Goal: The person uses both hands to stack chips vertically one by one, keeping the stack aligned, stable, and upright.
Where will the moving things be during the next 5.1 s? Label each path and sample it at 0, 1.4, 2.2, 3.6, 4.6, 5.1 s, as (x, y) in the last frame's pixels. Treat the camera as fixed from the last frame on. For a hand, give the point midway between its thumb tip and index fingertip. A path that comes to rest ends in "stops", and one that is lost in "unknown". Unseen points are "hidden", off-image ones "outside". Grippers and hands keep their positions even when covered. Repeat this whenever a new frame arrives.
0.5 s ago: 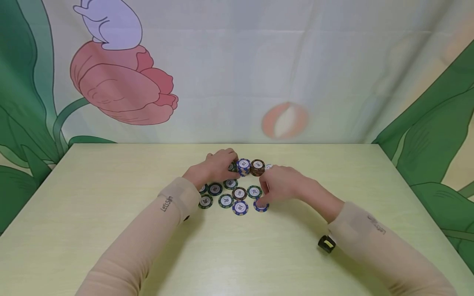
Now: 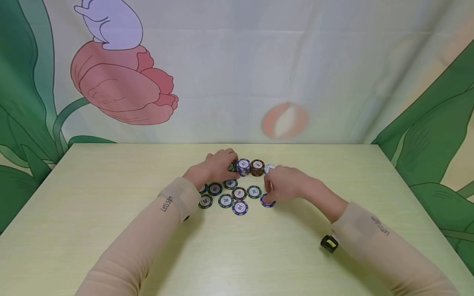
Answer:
purple poker chip: (267, 201) (268, 192) (254, 176) (245, 166) stops
right hand: (258, 193) (266, 189) (250, 174) (244, 168) (242, 165) (239, 187)

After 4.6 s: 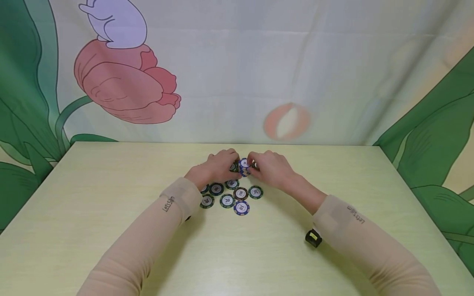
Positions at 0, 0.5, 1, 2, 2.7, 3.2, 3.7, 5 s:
purple poker chip: (241, 208) (241, 208) (242, 208) (250, 210) (252, 209) (252, 209) (250, 196) (248, 167)
right hand: (244, 165) (241, 187) (238, 205) (242, 206) (244, 203) (246, 202) (245, 192) (242, 166)

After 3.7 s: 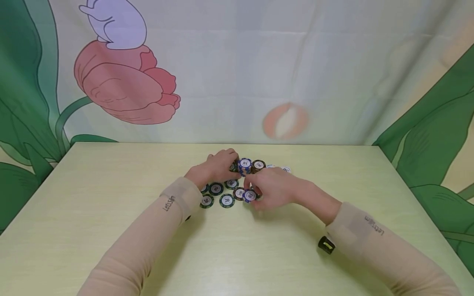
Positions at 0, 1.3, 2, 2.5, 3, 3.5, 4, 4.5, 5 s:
purple poker chip: (250, 196) (247, 167) stops
right hand: (244, 192) (242, 166) (244, 167) (243, 165) (244, 165) (243, 164) (250, 168) (248, 183) (240, 197)

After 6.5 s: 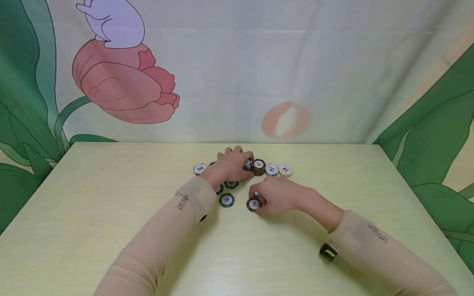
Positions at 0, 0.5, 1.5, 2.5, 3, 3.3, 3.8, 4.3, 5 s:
brown poker chip: (253, 205) (261, 190) (260, 165) stops
green poker chip: (258, 195) (258, 195) (258, 195) (258, 195) (258, 195) (257, 190) (243, 191) (238, 191) (238, 192)
left hand: (246, 166) (247, 166) (247, 166) (247, 166) (238, 161) (226, 165) (217, 168) (218, 167) (221, 166)
right hand: (247, 200) (253, 187) (253, 164) (254, 164) (259, 183) (254, 187) (241, 187) (236, 188) (234, 189)

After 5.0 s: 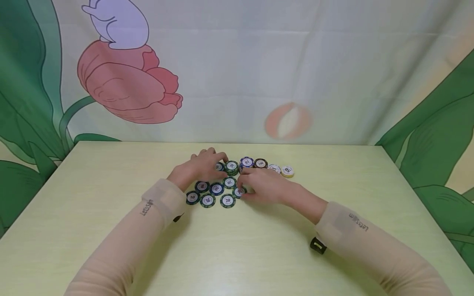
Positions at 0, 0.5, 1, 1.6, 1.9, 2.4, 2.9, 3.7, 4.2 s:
green poker chip: (240, 192) (241, 193) (242, 195) (236, 177) (235, 174) (233, 170) (233, 168) stops
right hand: (236, 189) (238, 190) (239, 190) (234, 175) (233, 173) (232, 172) (231, 170) (231, 166) (231, 176)

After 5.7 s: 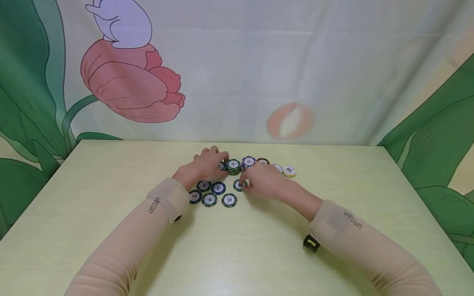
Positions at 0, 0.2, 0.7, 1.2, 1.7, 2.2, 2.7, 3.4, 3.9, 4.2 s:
green poker chip: (240, 185) (242, 187) (242, 187) (240, 184) (236, 170) (234, 167) (234, 166) stops
right hand: (237, 183) (237, 184) (238, 185) (238, 182) (233, 170) (232, 169) (233, 167) (232, 165) (232, 180) (232, 190)

